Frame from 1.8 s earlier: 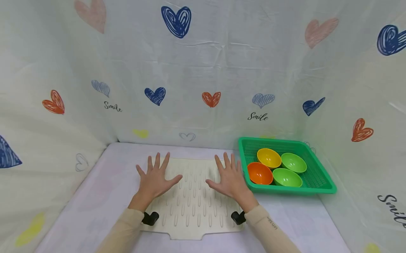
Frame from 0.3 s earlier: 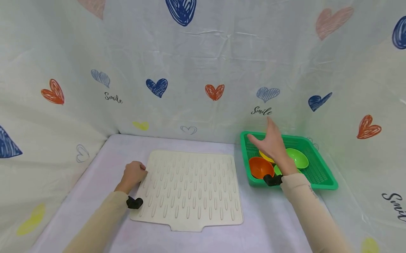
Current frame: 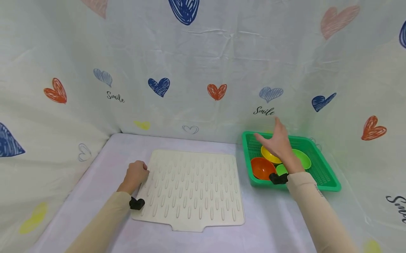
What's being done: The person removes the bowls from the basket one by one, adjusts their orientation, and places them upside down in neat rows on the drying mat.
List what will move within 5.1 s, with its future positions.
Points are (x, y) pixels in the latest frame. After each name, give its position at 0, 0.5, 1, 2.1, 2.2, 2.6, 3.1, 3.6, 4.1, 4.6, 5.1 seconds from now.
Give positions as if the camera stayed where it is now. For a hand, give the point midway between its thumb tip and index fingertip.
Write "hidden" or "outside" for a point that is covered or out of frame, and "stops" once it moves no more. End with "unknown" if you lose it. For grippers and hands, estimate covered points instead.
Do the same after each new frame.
yellow bowl: (270, 155) (270, 155) (270, 155) (270, 155) (270, 155) (268, 151) (267, 150) (268, 149) (267, 147) (265, 147) (262, 146)
right hand: (266, 124) (275, 130) (277, 135) (275, 146) (275, 146) (272, 149) (268, 157) (270, 152) (269, 148) (268, 146) (264, 146)

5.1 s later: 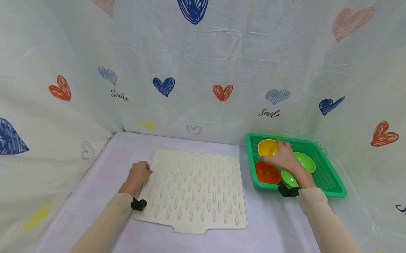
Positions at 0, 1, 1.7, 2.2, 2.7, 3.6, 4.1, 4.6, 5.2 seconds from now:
yellow bowl: (268, 150) (256, 152) (242, 157) (235, 161) (229, 162) (216, 165) (214, 166) stops
left hand: (146, 172) (147, 173) (146, 174) (145, 173) (146, 168) (181, 156) (202, 168) stops
right hand: (269, 148) (256, 151) (241, 156) (233, 160) (226, 161) (213, 163) (210, 166) stops

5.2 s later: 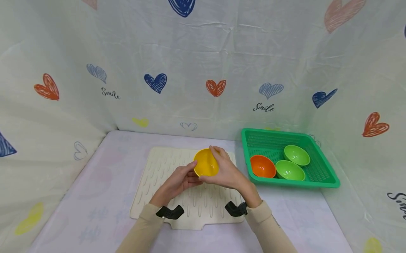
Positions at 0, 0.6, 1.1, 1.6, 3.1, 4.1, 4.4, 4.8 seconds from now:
yellow bowl: (206, 164) (207, 167) (208, 169) (206, 170) (203, 174) (198, 174) (191, 175) (185, 175)
left hand: (198, 166) (197, 168) (197, 169) (197, 170) (196, 183) (189, 177) (182, 176) (173, 177)
right hand: (202, 162) (205, 158) (209, 156) (215, 153) (204, 174) (200, 175) (197, 176) (190, 175)

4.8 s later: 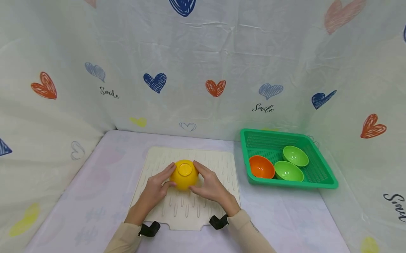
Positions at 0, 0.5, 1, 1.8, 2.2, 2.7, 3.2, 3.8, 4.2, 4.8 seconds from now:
yellow bowl: (184, 175) (174, 173) (166, 167) (162, 164) stops
left hand: (172, 177) (163, 174) (154, 167) (148, 163) (148, 163) (149, 164) (149, 164) (142, 165) (138, 169) (140, 172)
right hand: (189, 176) (179, 174) (171, 167) (165, 164) (165, 164) (165, 164) (166, 164) (165, 164) (166, 164) (170, 163)

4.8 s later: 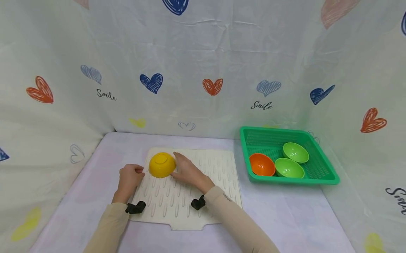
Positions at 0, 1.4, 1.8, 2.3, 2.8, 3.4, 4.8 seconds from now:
right hand: (169, 163) (260, 120) (279, 129) (293, 139) (296, 144) (296, 147) (298, 150)

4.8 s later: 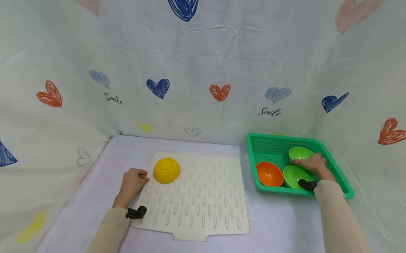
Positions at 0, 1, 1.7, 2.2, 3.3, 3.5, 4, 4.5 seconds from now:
light green bowl: (301, 156) (304, 151) (292, 158) (268, 168) (220, 175) (217, 177) (212, 180) (208, 181)
left hand: (144, 179) (143, 179) (143, 178) (144, 179) (143, 179) (142, 180) (135, 165) (165, 164)
right hand: (308, 159) (308, 151) (294, 158) (271, 166) (221, 175) (218, 177) (213, 179) (210, 180)

